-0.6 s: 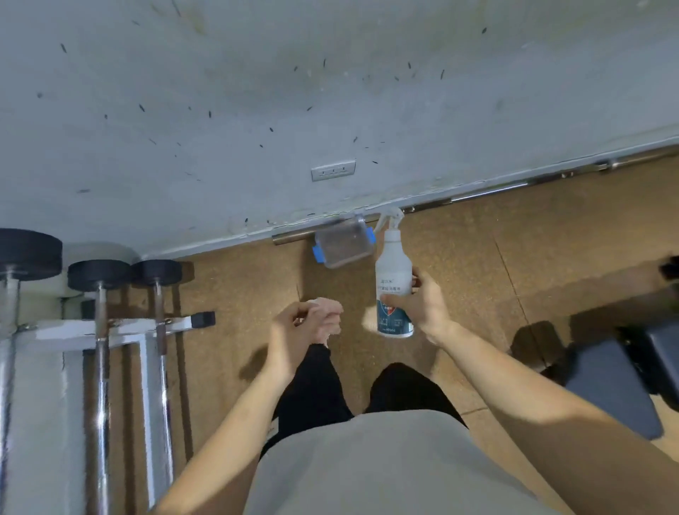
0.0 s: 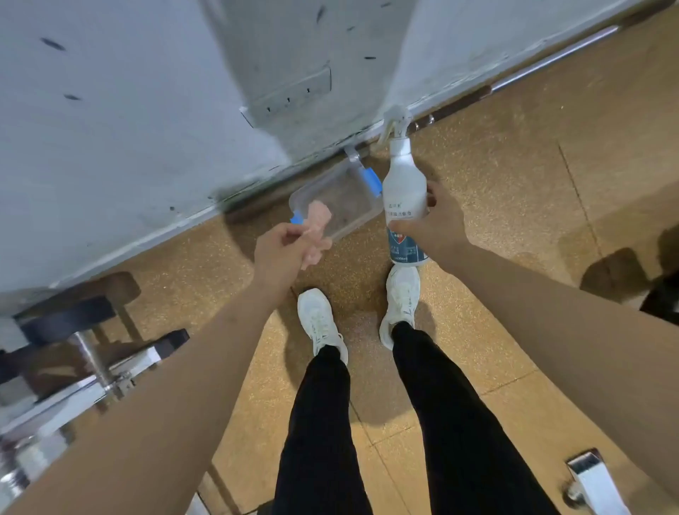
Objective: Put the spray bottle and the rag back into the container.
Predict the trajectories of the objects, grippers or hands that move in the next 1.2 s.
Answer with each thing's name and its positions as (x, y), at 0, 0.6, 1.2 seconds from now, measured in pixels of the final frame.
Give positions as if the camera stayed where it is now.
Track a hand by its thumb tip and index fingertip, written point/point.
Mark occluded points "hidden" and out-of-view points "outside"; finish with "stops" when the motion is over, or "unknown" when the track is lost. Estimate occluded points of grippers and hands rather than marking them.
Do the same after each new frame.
white spray bottle with teal label: (404, 194) (362, 202) (361, 180)
pink rag: (315, 228) (329, 205) (329, 205)
left hand: (314, 239)/(307, 240) (334, 179)/(319, 151) (353, 170)/(345, 176)
right hand: (389, 223)/(415, 187) (373, 228)/(369, 193) (375, 184)/(373, 165)

